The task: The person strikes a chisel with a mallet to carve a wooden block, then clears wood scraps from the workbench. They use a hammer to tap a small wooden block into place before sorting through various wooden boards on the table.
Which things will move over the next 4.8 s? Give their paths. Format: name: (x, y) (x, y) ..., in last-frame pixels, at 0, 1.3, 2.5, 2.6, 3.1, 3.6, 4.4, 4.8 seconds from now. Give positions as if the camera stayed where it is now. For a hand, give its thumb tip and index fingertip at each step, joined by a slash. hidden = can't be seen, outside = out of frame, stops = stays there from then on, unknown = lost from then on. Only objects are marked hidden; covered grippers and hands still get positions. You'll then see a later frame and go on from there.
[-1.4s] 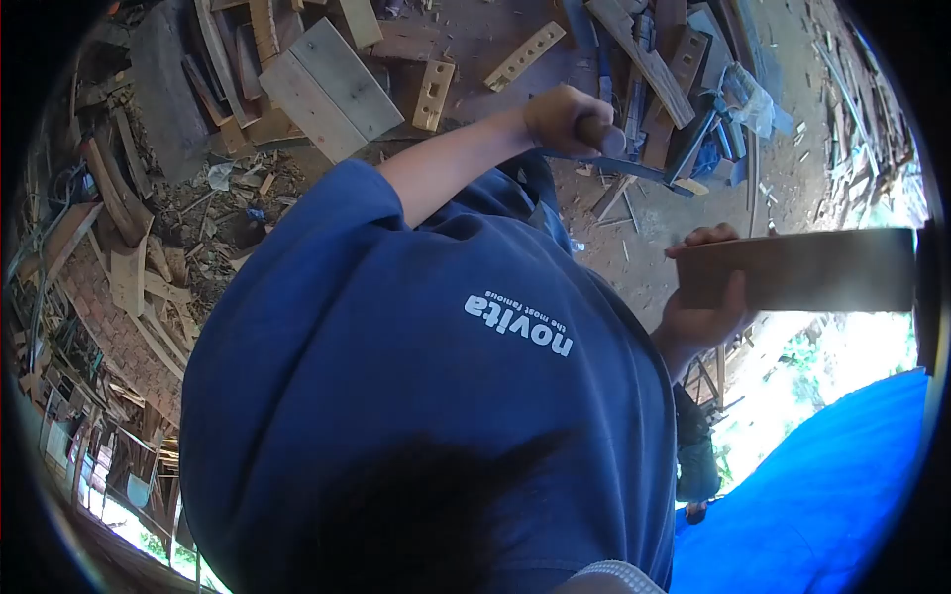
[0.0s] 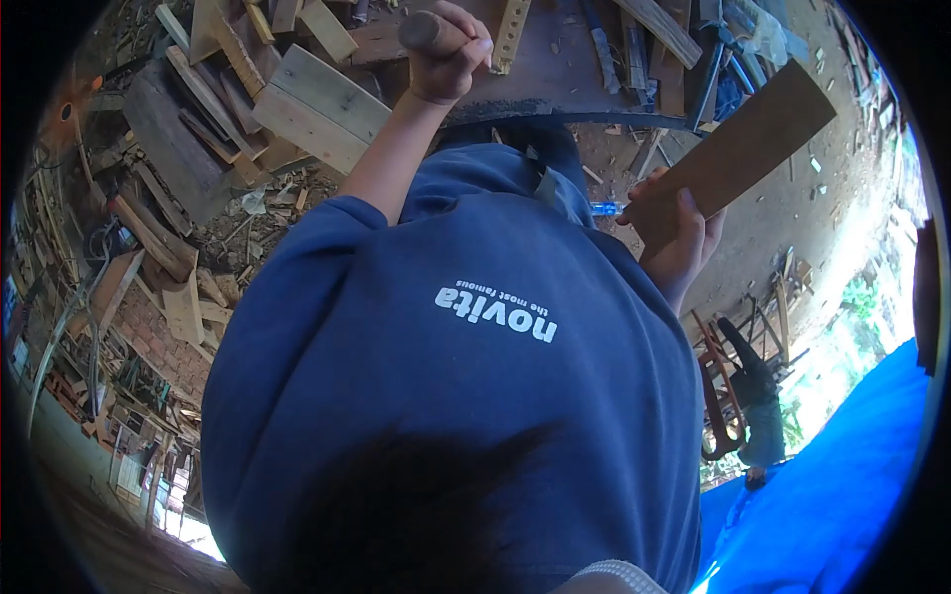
wooden-handled chisel: (431, 37) (463, 26) (477, 31) (478, 34) (477, 23) (496, 35) stops
curved wooden plank mallet: (731, 157) (706, 130) (688, 123) (687, 121) (673, 112) (650, 28) outside outside
left hand: (483, 38)/(469, 27) (499, 28)/(493, 26) (515, 33)/(508, 31) (514, 35)/(508, 33) (512, 24)/(505, 22) (530, 35)/(522, 32) (543, 37)/(533, 28) (541, 36)/(532, 26)
right hand: (689, 192)/(691, 168) (653, 175)/(668, 150) (650, 163)/(664, 137) (649, 162)/(665, 138) (636, 162)/(655, 129) (615, 141)/(666, 56) (613, 120)/(680, 16) (575, 119)/(624, 30)

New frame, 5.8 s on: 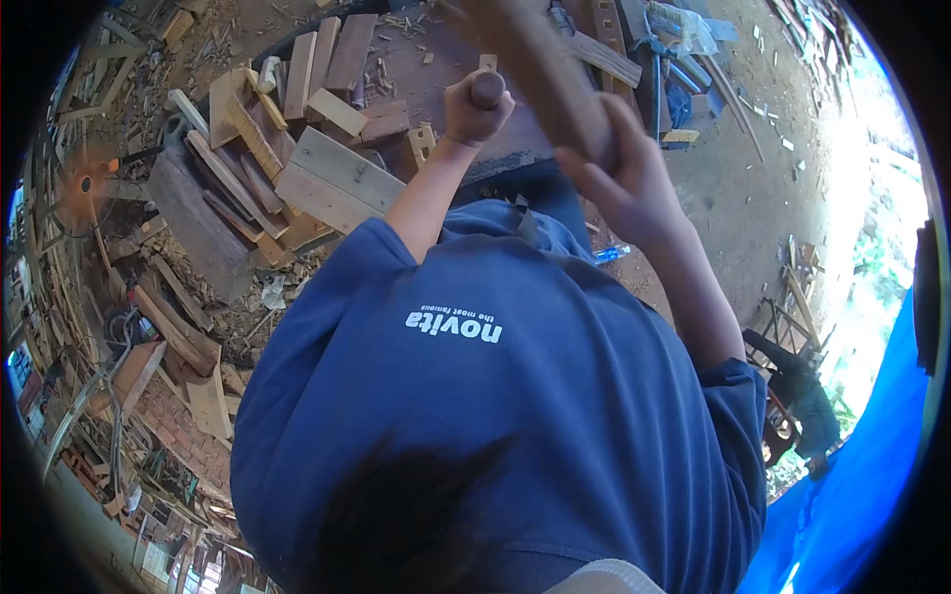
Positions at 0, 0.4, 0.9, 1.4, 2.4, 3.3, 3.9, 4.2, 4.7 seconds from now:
wooden-handled chisel: (484, 92) (493, 96) (493, 91) (493, 88) (514, 88) (538, 106) (520, 95) (519, 97) (528, 96)
curved wooden plank mallet: (542, 77) (534, 102) (563, 94) (599, 91) (586, 85) (711, 129) (628, 79) (606, 92) (685, 98)
left hand: (508, 93)/(502, 85) (525, 94)/(513, 80) (520, 97)/(515, 85) (518, 98)/(517, 86) (532, 98)/(517, 81) (549, 115)/(526, 104) (529, 107)/(510, 97) (531, 107)/(510, 99) (537, 108)/(520, 95)
right hand: (557, 153)/(575, 112) (567, 172)/(585, 140) (601, 156)/(610, 125) (611, 134)/(603, 76) (614, 137)/(627, 113) (665, 181)/(630, 166) (647, 164)/(644, 146) (616, 161)/(623, 124) (623, 144)/(620, 130)

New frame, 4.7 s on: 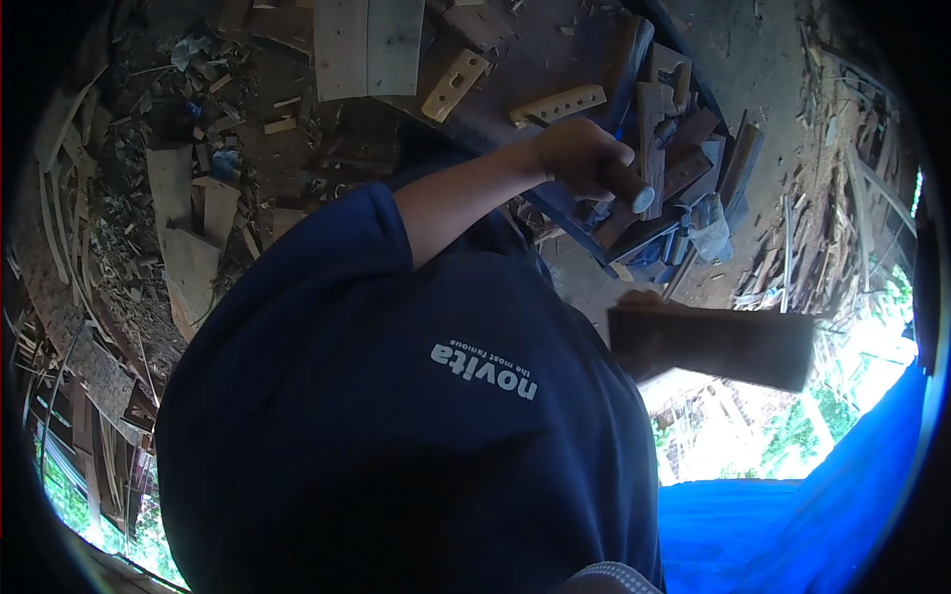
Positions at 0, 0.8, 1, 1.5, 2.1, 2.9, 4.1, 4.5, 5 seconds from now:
wooden-handled chisel: (618, 178) (603, 147) (590, 117) (590, 118) (597, 114) (606, 108) (566, 101) (544, 98) (548, 98)
curved wooden plank mallet: (713, 345) (640, 226) (721, 311) (683, 232) (657, 208) (592, 129) (614, 148) (643, 179) (643, 179)
left hand: (611, 192)/(615, 170) (626, 174)/(635, 164) (592, 139)/(593, 131) (604, 141)/(618, 114) (613, 170)/(621, 153) (610, 131)/(608, 130) (586, 125)/(565, 99) (560, 122)/(540, 84) (564, 125)/(542, 91)
right hand: (647, 313)/(649, 293) (618, 291)/(641, 268) (702, 324)/(715, 290) (656, 304)/(671, 278) (635, 271)/(661, 243) (562, 172)/(579, 171) (586, 173)/(612, 179) (660, 249)/(652, 228) (610, 207)/(584, 220)

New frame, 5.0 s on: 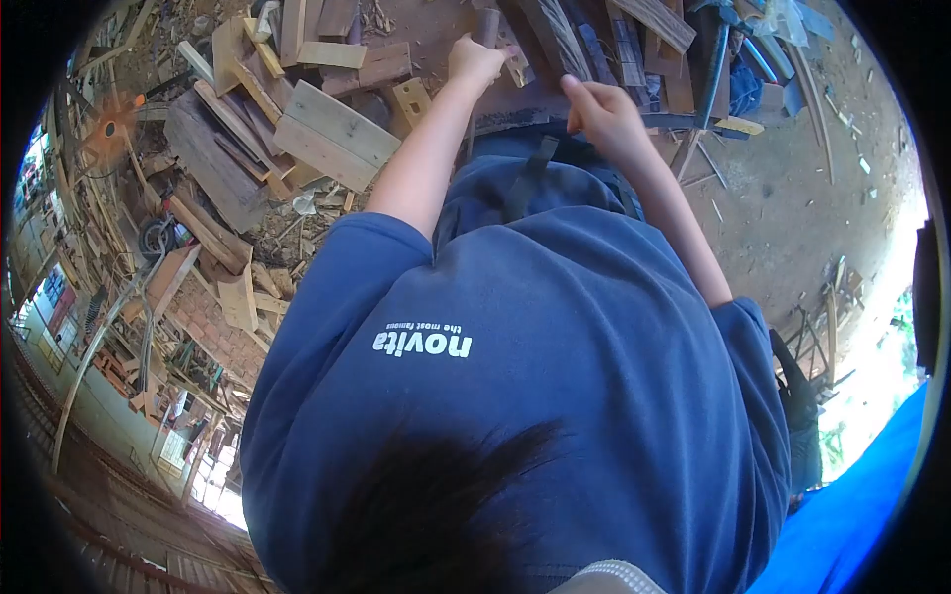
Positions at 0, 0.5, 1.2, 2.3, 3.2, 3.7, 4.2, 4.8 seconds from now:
wooden-handled chisel: (483, 48) (483, 43) (471, 49) (459, 49) (482, 72) (480, 68) (477, 65) (485, 71)
curved wooden plank mallet: (553, 36) (553, 36) (553, 36) (560, 38) (645, 137) (640, 133) (638, 133) (635, 117)
long pale wooden block with a row of holes: (510, 52) (507, 47) (503, 41) (490, 49) stops
left hand: (515, 52)/(479, 45) (511, 50)/(479, 45) (502, 54)/(471, 49) (494, 27)/(483, 40) (510, 49)/(499, 50) (504, 42)/(488, 43) (502, 36)/(485, 41) (506, 43)/(494, 50)
right hand: (559, 88)/(567, 118) (519, 75)/(529, 75) (543, 100)/(557, 118) (553, 77)/(580, 44) (636, 163)/(617, 155) (632, 165)/(617, 156) (630, 166)/(617, 154) (618, 184)/(616, 145)

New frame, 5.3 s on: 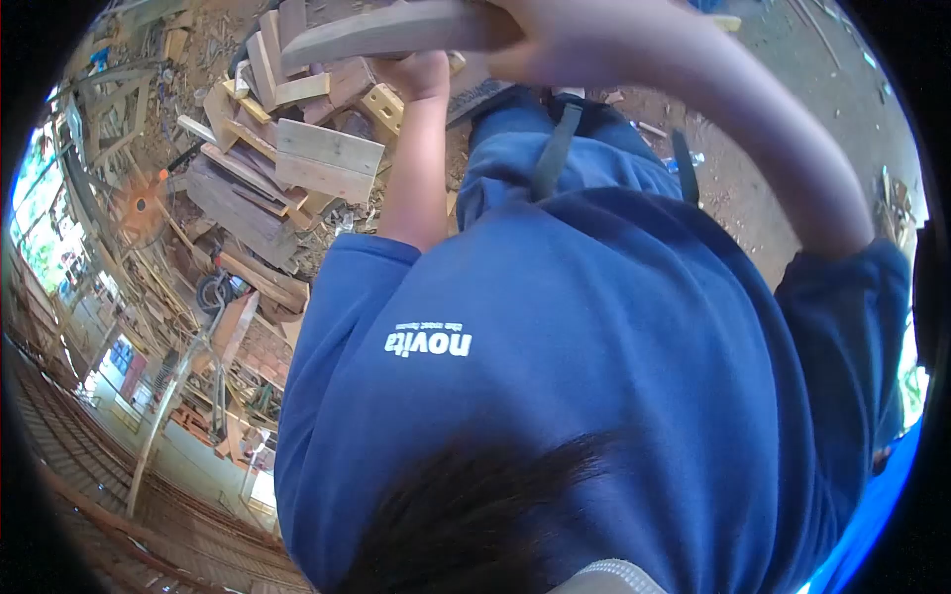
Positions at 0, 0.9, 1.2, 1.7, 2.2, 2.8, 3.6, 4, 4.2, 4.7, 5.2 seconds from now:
wooden-handled chisel: (392, 55) hidden hidden (392, 32) (396, 36) (363, 81) (330, 135) (399, 199) (439, 251) (507, 243) (506, 240)
curved wooden plank mallet: (404, 31) (352, 58) (367, 47) (397, 3) (383, 10) (389, 42) (563, 52) (460, 73) (414, 70) (393, 59) (389, 69)
left hand: (416, 19)/(380, 13) (415, 19)/(396, 9) (397, 24)/(384, 16) (415, 11)/(401, 12) (422, 14)/(401, 11) (414, 17)/(386, 10) (305, 119)/(320, 131) (403, 191)/(397, 187) (444, 246)/(442, 245) (522, 241)/(525, 245) (525, 238)/(519, 241)
right hand: (514, 66)/(503, 32) (439, 83)/(445, 55) (448, 74)/(465, 26) (477, 65)/outside (456, 78)/outside (472, 89)/(468, 20) (575, 96)/(590, 77) (479, 72)/(481, 90) (389, 51)/(382, 72) (374, 53)/(377, 68) (363, 67)/(375, 81)

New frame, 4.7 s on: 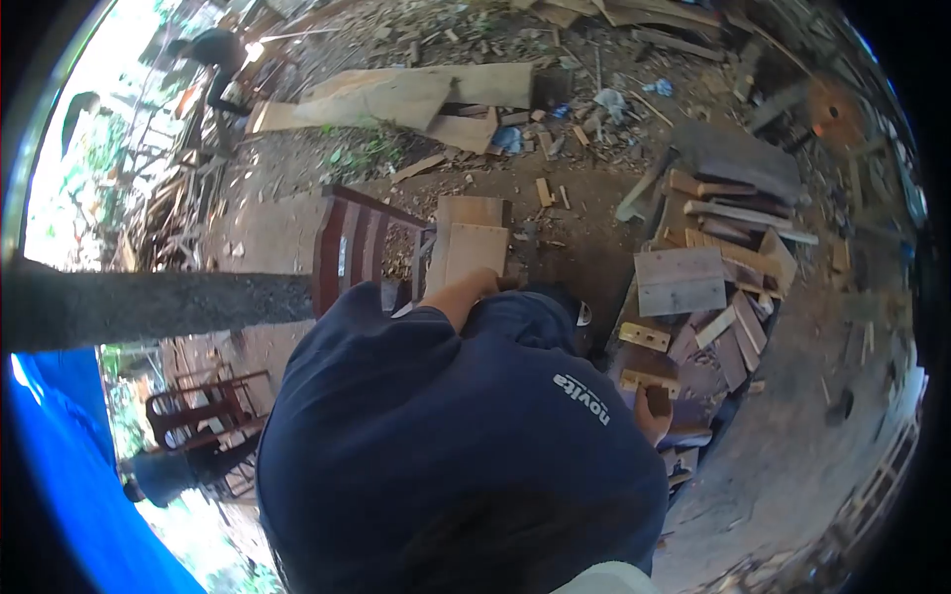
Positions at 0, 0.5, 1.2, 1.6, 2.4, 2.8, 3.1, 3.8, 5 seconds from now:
wooden-handled chisel: (505, 282) (509, 286) (517, 284) (528, 267) (588, 263) (704, 339) (700, 399) (695, 392) (664, 368)
curved wooden plank mallet: (657, 399) (657, 399) (646, 410) (639, 445) (640, 444) (627, 448) (604, 437) (600, 423) (603, 421)
left hand: (499, 300)/(490, 287) (500, 305)/(498, 289) (515, 302)/(513, 288) (531, 285)/(532, 272) (585, 274)/(583, 260) (711, 358)/(708, 350) (697, 419)/(695, 412) (688, 411)/(692, 406) (660, 390)/(660, 381)
right hand: (669, 400)/(665, 388) (672, 399)/(663, 385) (667, 407)/(657, 394) (657, 449)/(648, 431) (657, 451)/(648, 434) (636, 458)/(636, 436) (599, 441)/(593, 426) (595, 420)/(586, 415) (590, 407)/(581, 421)

